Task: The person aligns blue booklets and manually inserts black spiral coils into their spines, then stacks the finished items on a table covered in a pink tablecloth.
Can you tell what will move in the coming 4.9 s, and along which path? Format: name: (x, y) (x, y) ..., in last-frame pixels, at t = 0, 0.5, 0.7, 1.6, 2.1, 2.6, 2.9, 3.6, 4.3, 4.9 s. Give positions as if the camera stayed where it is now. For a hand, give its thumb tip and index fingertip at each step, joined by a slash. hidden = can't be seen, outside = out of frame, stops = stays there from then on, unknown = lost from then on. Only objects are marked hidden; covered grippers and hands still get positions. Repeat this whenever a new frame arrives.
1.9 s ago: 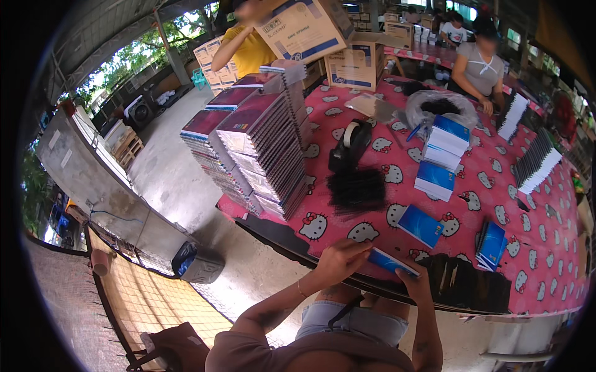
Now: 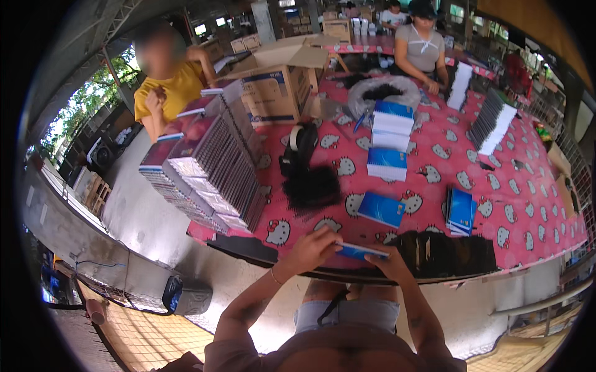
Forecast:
blue booklet: (361, 252) (368, 255) (368, 258) (367, 253) (372, 253) (366, 257) (367, 256) (370, 257) (373, 257) (368, 255)
black spiral coil: (333, 242) (343, 237) (348, 245) (348, 238) (354, 237) (357, 252) (359, 251) (363, 251) (370, 253) (364, 251)
left hand: (338, 249)/(340, 240) (354, 262)/(349, 237) (354, 253)/(353, 244) (359, 276)/(350, 245) (364, 275)/(354, 241) (357, 254)/(352, 248) (358, 257)/(355, 245) (361, 257)/(368, 245) (369, 260)/(370, 252) (372, 276)/(372, 247)

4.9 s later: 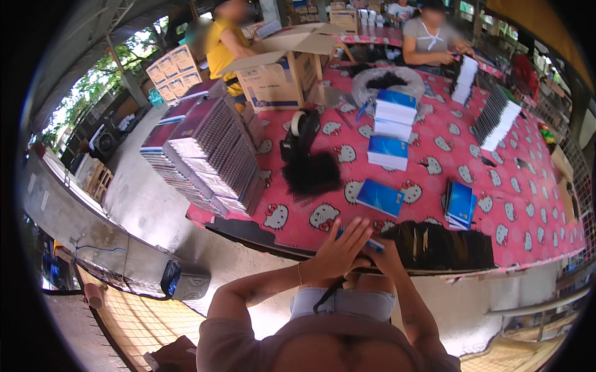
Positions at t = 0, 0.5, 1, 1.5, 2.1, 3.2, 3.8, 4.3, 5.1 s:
blue booklet: (365, 243) (360, 237) (364, 240) (368, 244) (459, 208) stops
blue booklet: (380, 197) (380, 197) (380, 197) (380, 197) (378, 196) (364, 231) (365, 230) (364, 237) (361, 237)
black spiral coil: (361, 238) (359, 233) (364, 237) (369, 240) (448, 202) hidden hidden hidden hidden
left hand: (368, 265)/(369, 234) (370, 258)/(366, 224) (369, 242)/(371, 230) (366, 244)/(367, 234) (375, 208)/(380, 198) (333, 223)/(334, 210) (332, 224)/(334, 214) (335, 226)/(336, 219) (353, 246)/(340, 213)
right hand: (365, 248)/(364, 240) (360, 246)/(358, 232) (375, 244)/(375, 231) (377, 244)/(381, 240) (469, 204)/(469, 195) (370, 238)/(369, 224) (369, 236)/(367, 225) (369, 241)/(366, 230) (366, 240)/(364, 227)

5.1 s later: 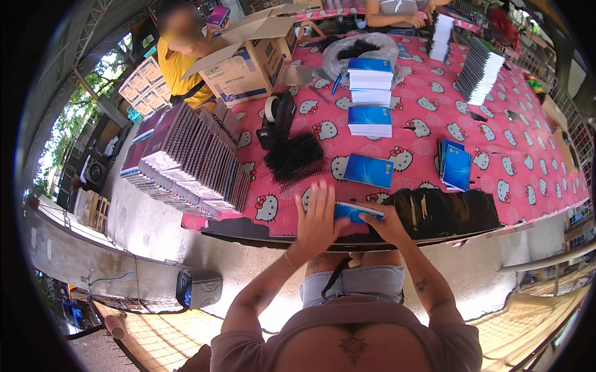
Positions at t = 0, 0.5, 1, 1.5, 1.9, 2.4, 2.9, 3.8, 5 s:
blue booklet: (357, 213) (354, 213) (352, 212) (348, 212) (353, 214) (345, 212) (359, 218) (458, 162) (453, 163)
blue booklet: (369, 171) (369, 171) (369, 171) (369, 171) (369, 171) (369, 171) (369, 171) (371, 170) (365, 203)
black spiral coil: (328, 200) (335, 204) (341, 204) (347, 205) (352, 208) (344, 207) (362, 212) (446, 159) hidden
left hand: (350, 225)/(330, 193) (342, 211)/(340, 203) (357, 234)/(338, 200) (363, 234)/(350, 201) (368, 237)/(357, 204) (374, 245)/(367, 211) (366, 218)/(365, 209) (361, 188)/(369, 178) (324, 196)/(324, 196)
right hand: (362, 216)/(358, 203) (359, 217)/(355, 204) (358, 215)/(354, 203) (358, 217)/(353, 203) (358, 222)/(353, 207) (359, 223)/(355, 209) (379, 217)/(376, 211) (445, 183)/(452, 159) (370, 209)/(368, 198)

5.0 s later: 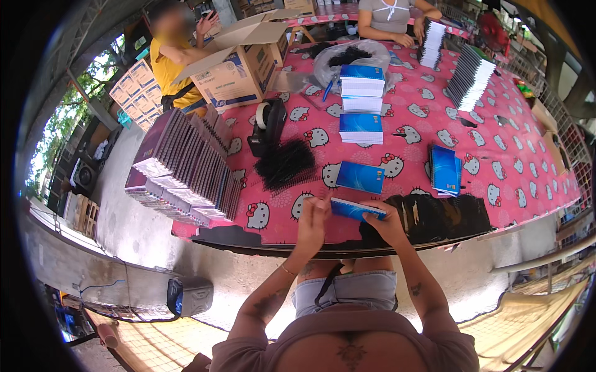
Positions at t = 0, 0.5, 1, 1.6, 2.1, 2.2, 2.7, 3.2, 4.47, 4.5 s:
blue booklet: (358, 210) (358, 212) (356, 216) (359, 212) (356, 222) (355, 221) (357, 223) (359, 224) (340, 218) (342, 217)
black spiral coil: (319, 200) (313, 202) (321, 206) (328, 197) (339, 208) (340, 207) (347, 220) (349, 221) (340, 210) (342, 211)
left hand: (317, 203)/(317, 203) (321, 208)/(320, 201) (330, 212)/(329, 202) (350, 220)/(330, 189) (359, 232)/(339, 198) (359, 229)/(338, 195) (347, 225)/(345, 214) (348, 226)/(345, 219) (365, 243)/(354, 207) (366, 247)/(356, 211)
right hand: (363, 216)/(361, 205) (364, 216)/(361, 205) (364, 219)/(360, 209) (363, 215)/(360, 203) (356, 223)/(352, 210) (356, 223)/(352, 209) (355, 229)/(351, 217) stops

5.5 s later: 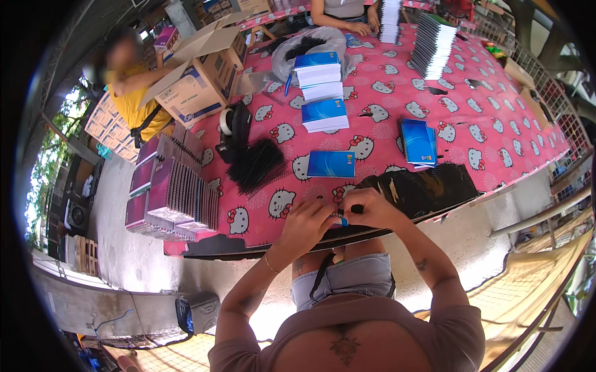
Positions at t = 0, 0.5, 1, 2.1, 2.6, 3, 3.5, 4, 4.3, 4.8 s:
blue booklet: (335, 219) (373, 168) (390, 167) (424, 145) stops
blue booklet: (332, 164) (332, 164) (330, 175) (330, 203) (330, 203) (332, 203) (331, 199) (330, 203) (330, 209) (327, 208)
black spiral coil: (335, 213) (376, 163) (373, 165) hidden hidden hidden hidden hidden hidden hidden
black spiral coil: hidden hidden hidden hidden hidden (265, 173) (283, 197) (290, 195) (301, 202) (297, 199)
left hand: (334, 219)/(331, 209) (348, 147)/(346, 142) (338, 178)/(334, 163) (320, 215)/(321, 195) (319, 209)/(317, 194) (278, 174)/(275, 169) (295, 202)/(293, 193) (300, 202)/(297, 193) (307, 211)/(303, 197) (303, 206)/(302, 195)
right hand: (346, 215)/(347, 211) (411, 148)/(409, 134) (401, 158)/(398, 140) (346, 210)/(341, 192) (335, 204)/(338, 190) (339, 204)/(338, 193) (338, 201)/(333, 192) (340, 205)/(333, 197) (340, 210)/(333, 200) (335, 209)/(330, 199)

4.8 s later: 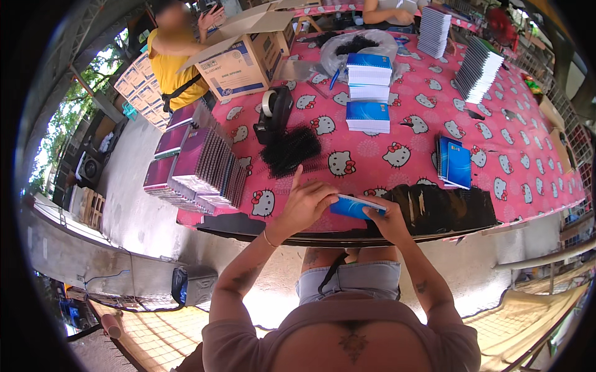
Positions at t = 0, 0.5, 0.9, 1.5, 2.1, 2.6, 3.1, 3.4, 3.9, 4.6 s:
blue booklet: (357, 207) (357, 209) (360, 205) (360, 207) (357, 211) (344, 211) (342, 209) (356, 214) (365, 220) (459, 160)
black spiral coil: (330, 193) (331, 199) (336, 187) (340, 189) (350, 206) (344, 205) (345, 203) (356, 209) (367, 210) (445, 158)
left hand: (334, 201)/(335, 189) (336, 208)/(334, 199) (347, 217)/(338, 184) (354, 229)/(340, 193) (356, 217)/(353, 190) (365, 237)/(355, 204) (366, 235)/(360, 206) (362, 216)/(363, 206) (360, 219)/(363, 211) (360, 122)/(363, 116)
right hand: (364, 210)/(360, 199) (366, 212)/(360, 201) (368, 207)/(364, 196) (361, 209)/(357, 198) (360, 216)/(355, 207) (358, 217)/(353, 202) (358, 218)/(353, 203) (373, 217)/(370, 208) (377, 212)/(381, 207) (428, 166)/(444, 140)

